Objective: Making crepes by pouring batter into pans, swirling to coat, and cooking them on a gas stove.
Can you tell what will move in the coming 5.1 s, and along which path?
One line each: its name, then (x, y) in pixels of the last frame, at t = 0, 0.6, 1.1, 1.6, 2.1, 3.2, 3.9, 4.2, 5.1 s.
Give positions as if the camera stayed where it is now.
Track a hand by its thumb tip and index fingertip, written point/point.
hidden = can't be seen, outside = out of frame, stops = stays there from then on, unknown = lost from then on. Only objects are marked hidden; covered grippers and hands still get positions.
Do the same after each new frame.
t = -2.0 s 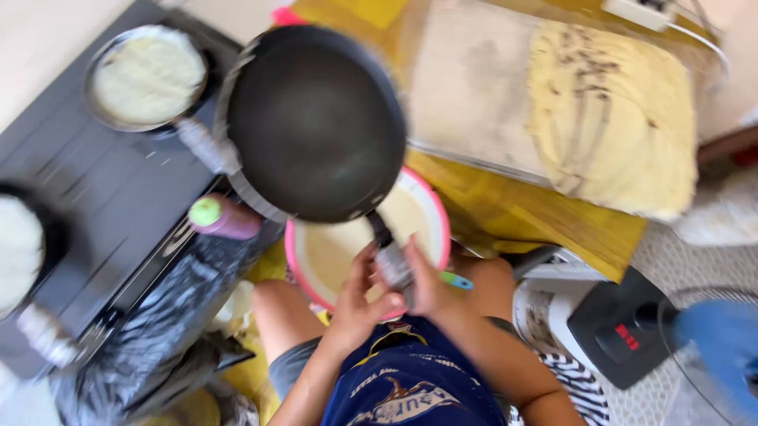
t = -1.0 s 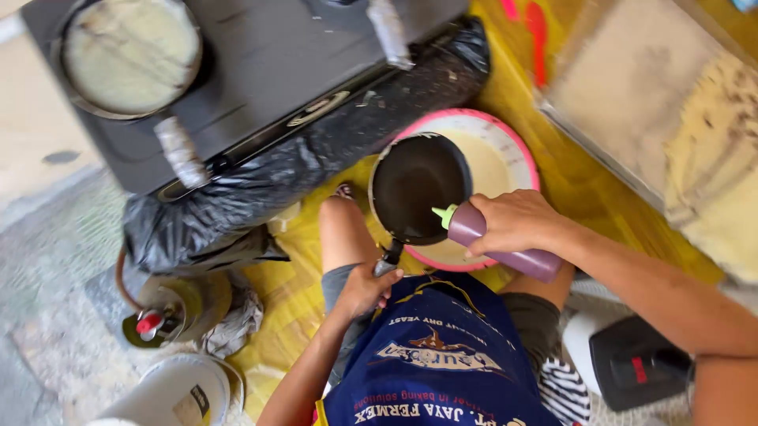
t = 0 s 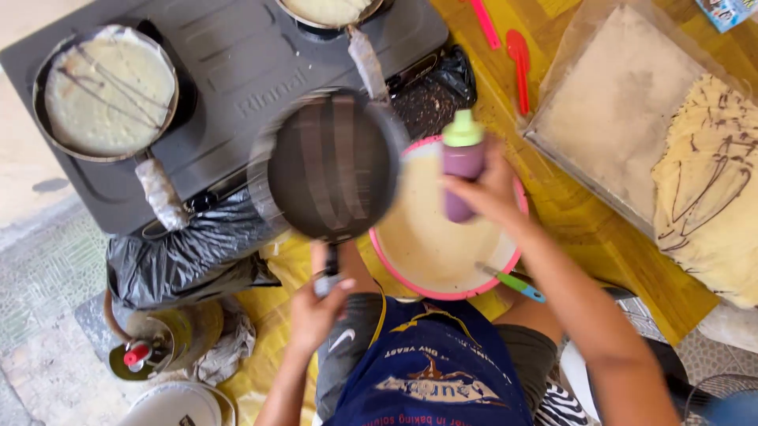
black crepe pan with wrapped handle: (329, 166) (345, 189) (433, 189) (458, 188) (448, 171) (518, 221) (480, 203) (475, 195) (450, 189)
purple squeeze bottle with green cap: (462, 168) (348, 135) stops
metal ladle with green and blue handle: (500, 277) (518, 253) (534, 232) (534, 233) (548, 198) (554, 222) (569, 239) (508, 266) (507, 278)
left hand: (345, 286)/(341, 299) (343, 306)/(336, 304) (394, 262)/(368, 268) (414, 238)/(402, 249) (409, 229)/(406, 249) (459, 275)/(444, 285) (429, 262)/(415, 270) (400, 250)/(374, 247) (416, 263)/(400, 268)
right hand: (447, 185)/(464, 144) (455, 237)/(464, 219) (556, 245)/(556, 243) (580, 277)/(583, 252) (588, 252)/(593, 224) (578, 279)/(587, 257) (591, 294)/(601, 275) (538, 297)/(530, 279) (480, 144)/(477, 127)

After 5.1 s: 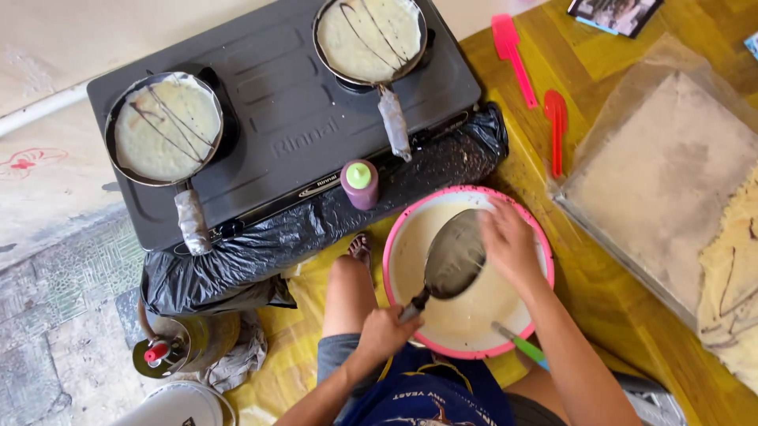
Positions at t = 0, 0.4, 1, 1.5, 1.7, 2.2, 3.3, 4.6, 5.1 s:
black crepe pan with wrapped handle: (456, 253) (464, 137) (381, 46) (373, 79) stops
black crepe pan with wrapped handle: (370, 37) (373, 17) (620, 245) (756, 320) outside (525, 163) (493, 304) (279, 181) (450, 245)
purple squeeze bottle with green cap: (360, 185) (360, 185) (360, 185) (360, 185) (360, 185) (360, 185) (561, 379) (380, 193) (370, 186)
left hand: (416, 321)/(400, 323) (428, 229)/(427, 240) (374, 105)/(399, 116) (442, 314)/(458, 339) (443, 311)/(458, 327) (524, 360)/(517, 305) (435, 367)/(420, 377) (300, 308)/(285, 320) (396, 323)/(378, 324)
right hand: (486, 217)/(486, 198) (409, 87)/(396, 97) (626, 374)/(598, 339) (695, 420)/outside (706, 422)/outside (539, 323)/(504, 318) (532, 386)/(549, 335) (352, 209)/(386, 176) (528, 340)/(531, 342)

